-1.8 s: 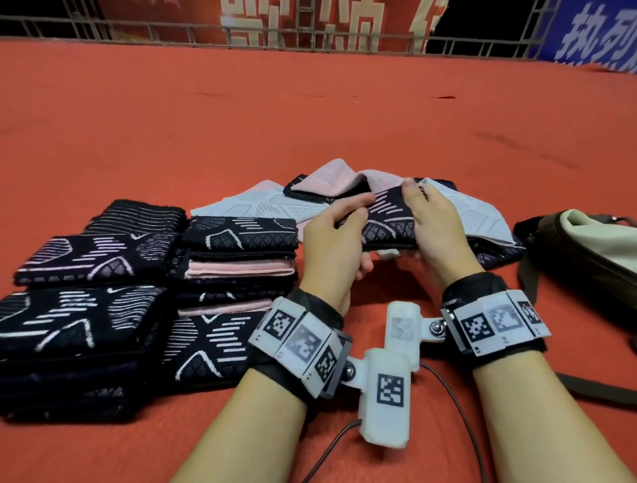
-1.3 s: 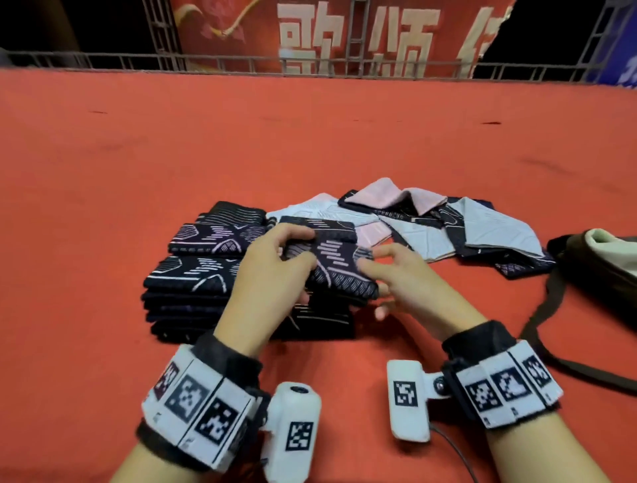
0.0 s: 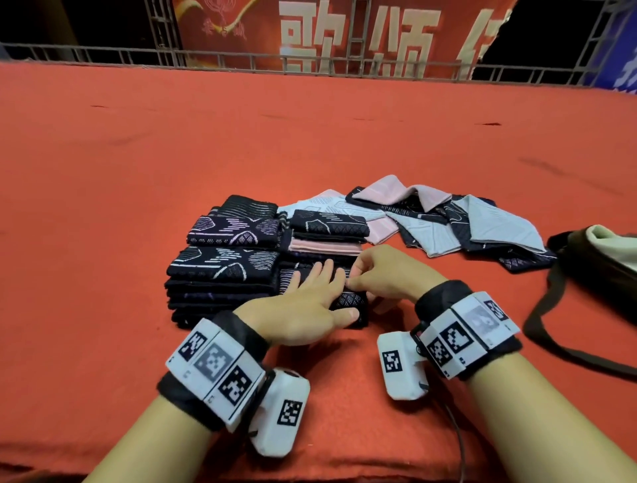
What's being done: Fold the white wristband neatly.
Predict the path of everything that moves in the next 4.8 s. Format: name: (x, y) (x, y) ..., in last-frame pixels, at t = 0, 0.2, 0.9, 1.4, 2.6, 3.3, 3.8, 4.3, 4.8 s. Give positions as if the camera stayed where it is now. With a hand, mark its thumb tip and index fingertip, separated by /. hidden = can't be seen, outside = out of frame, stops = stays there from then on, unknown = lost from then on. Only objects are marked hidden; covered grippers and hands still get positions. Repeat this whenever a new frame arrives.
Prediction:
black wristband with pinkish-white stripes: (323, 284) (320, 288) (310, 290) (303, 292) stops
white patterned wristband: (428, 234) (428, 234) (428, 234) (442, 232) (434, 242) (429, 226) (435, 228) (437, 239) (433, 233)
left hand: (352, 313)/(342, 269) (349, 324)/(342, 279) (387, 279)/(381, 280) (443, 205)/(447, 218) (419, 198)/(435, 214) (409, 218)/(415, 200) (404, 174)/(429, 194) (417, 203)/(421, 213) (418, 211)/(418, 212)
right hand: (349, 284)/(353, 284) (349, 291)/(348, 287) (370, 271)/(358, 272) (434, 238)/(432, 226) (435, 227)/(446, 206) (440, 222)/(434, 205) (450, 222)/(445, 206) (457, 222)/(454, 212) (444, 214)/(439, 209)

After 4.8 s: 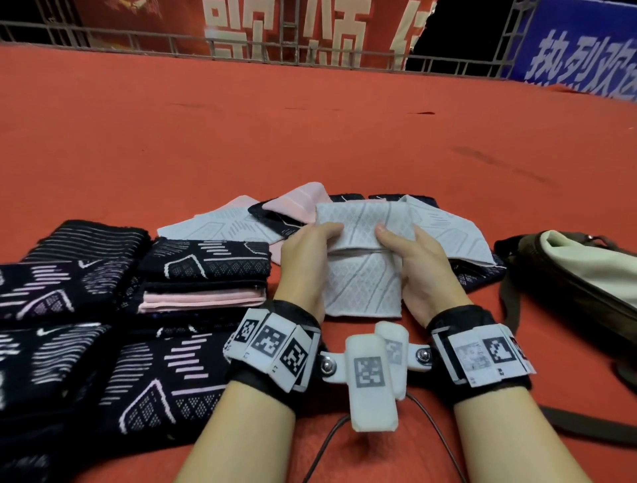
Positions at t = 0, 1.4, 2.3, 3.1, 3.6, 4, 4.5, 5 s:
white patterned wristband: (362, 259) (360, 256) (368, 234) (361, 237) (243, 292) (178, 379) (157, 374) (159, 371)
left hand: (342, 229)/(344, 228) (340, 232)/(345, 214) (342, 236)/(330, 197) (340, 217)/(336, 221) (180, 266)/(202, 224) (115, 332)/(142, 308) (223, 395)/(223, 320) (229, 393)/(224, 320)
right hand: (375, 230)/(371, 221) (374, 240)/(363, 223) (428, 197)/(368, 215) (380, 211)/(377, 226) (298, 295)/(282, 283) (231, 350)/(256, 323) (235, 344)/(227, 362) (243, 343)/(238, 359)

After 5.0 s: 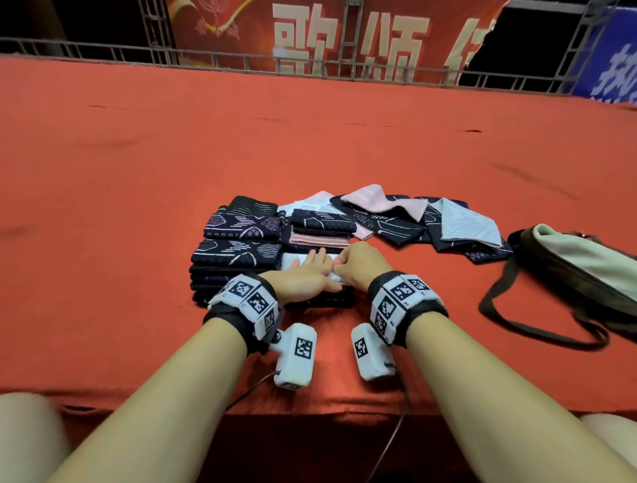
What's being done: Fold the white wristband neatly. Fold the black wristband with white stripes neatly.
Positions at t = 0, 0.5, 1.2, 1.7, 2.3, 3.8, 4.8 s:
black wristband with white stripes: (390, 227) (408, 227) (381, 233) (342, 244) (334, 269) (334, 299) (326, 283)
left hand: (334, 287)/(327, 256) (413, 214)/(419, 216) (381, 198)/(393, 214) (337, 239)/(346, 217) (324, 247)/(335, 236) (319, 266)/(322, 241) (318, 270)/(316, 245)
right hand: (338, 268)/(334, 277) (386, 258)/(386, 252) (387, 223)/(378, 219) (382, 223)/(385, 258) (352, 248)/(352, 234) (351, 264)/(346, 261) (337, 252)/(329, 246)

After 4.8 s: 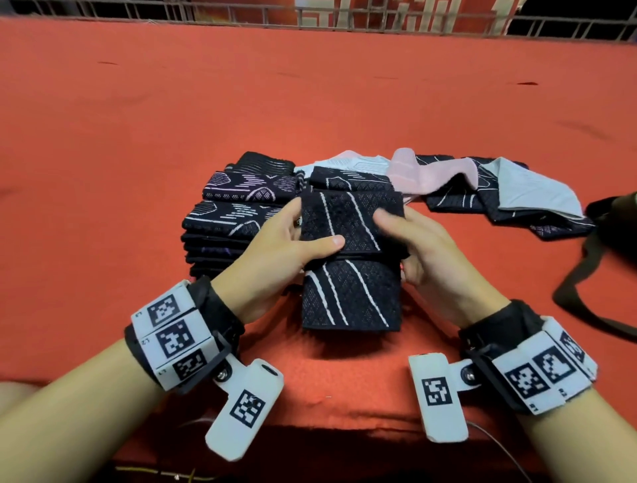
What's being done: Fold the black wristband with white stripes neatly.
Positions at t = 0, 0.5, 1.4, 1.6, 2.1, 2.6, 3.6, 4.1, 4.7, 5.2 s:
black wristband with white stripes: (351, 259) (362, 246) (353, 211) (352, 198) (349, 243) (344, 236) (349, 247) stops
left hand: (343, 242)/(341, 210) (332, 237)/(349, 212) (352, 198)/(350, 176) (354, 184)/(326, 167) (350, 231)/(341, 237) (351, 245)/(347, 216) (349, 241)/(339, 233) (348, 238)/(347, 217) (344, 243)/(345, 217) (346, 244)/(344, 218)
right hand: (371, 219)/(359, 211) (376, 246)/(372, 204) (380, 201)/(381, 190) (371, 187)/(394, 172) (362, 225)/(357, 239) (360, 229)/(353, 236) (358, 224)/(362, 229) (353, 227)/(354, 232) (349, 226)/(347, 229) (350, 227)/(343, 233)

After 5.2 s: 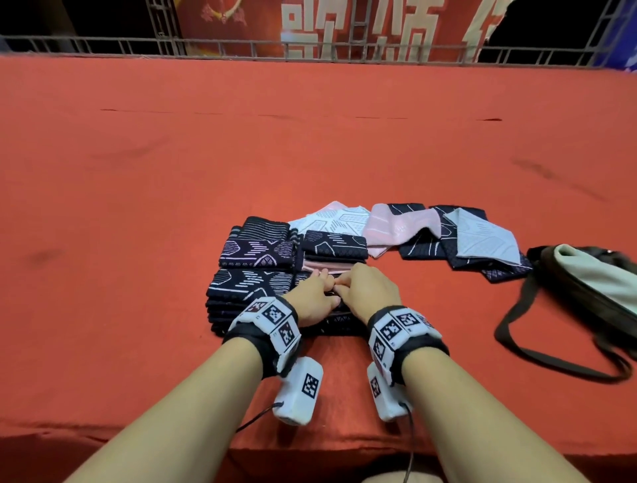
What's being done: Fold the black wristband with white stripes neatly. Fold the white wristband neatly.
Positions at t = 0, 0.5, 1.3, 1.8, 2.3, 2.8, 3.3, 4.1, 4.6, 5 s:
black wristband with white stripes: (334, 298) (322, 288) stops
white patterned wristband: (485, 238) (485, 238) (485, 238) (485, 238) (456, 271) (429, 313) (428, 305) (433, 310) (435, 316) (435, 319)
left hand: (334, 299)/(332, 274) (392, 213)/(391, 221) (464, 270)/(457, 251) (467, 259)/(447, 250) (453, 256)/(427, 262) (425, 286)/(411, 286) (412, 275)/(418, 266) (434, 256)/(433, 274) (426, 284)/(440, 270) (428, 275)/(431, 266)
right hand: (337, 285)/(332, 289) (409, 232)/(408, 243) (467, 287)/(465, 258) (466, 287)/(481, 255) (449, 288)/(455, 309) (444, 302)/(468, 289) (452, 294)/(483, 285) (474, 248)/(459, 271) (466, 273)/(472, 285) (456, 270)/(464, 287)

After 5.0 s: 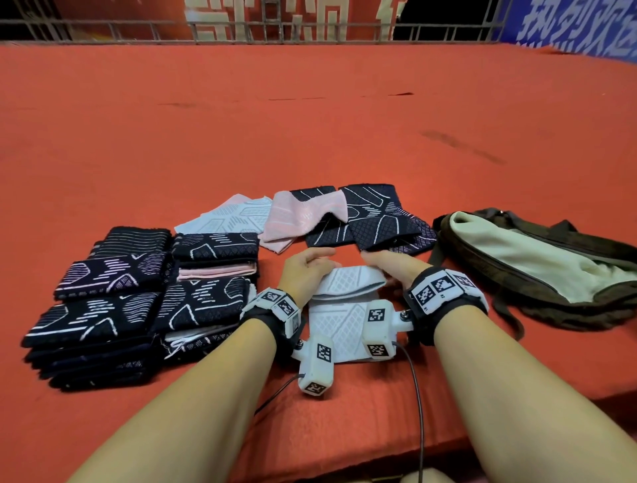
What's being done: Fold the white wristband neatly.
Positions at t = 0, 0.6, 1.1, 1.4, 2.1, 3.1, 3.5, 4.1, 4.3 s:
white patterned wristband: (345, 311) (348, 318) (349, 319) (349, 318) (349, 318) (349, 318) (349, 317) (359, 297) (353, 296)
left hand: (331, 265)/(334, 253) (333, 270)/(340, 257) (334, 279)/(349, 269) (335, 274)/(347, 265) (332, 283)/(347, 267) (331, 297)/(338, 264) (332, 312)/(333, 273) (322, 297)/(337, 271) (316, 285)/(329, 267)
right hand: (360, 255)/(367, 272) (351, 291)/(354, 273) (358, 289)/(353, 268) (351, 290)/(356, 266) (356, 303)/(357, 263) (372, 308)/(355, 269) (367, 307)/(356, 268) (383, 291)/(373, 276) (362, 276)/(356, 275)

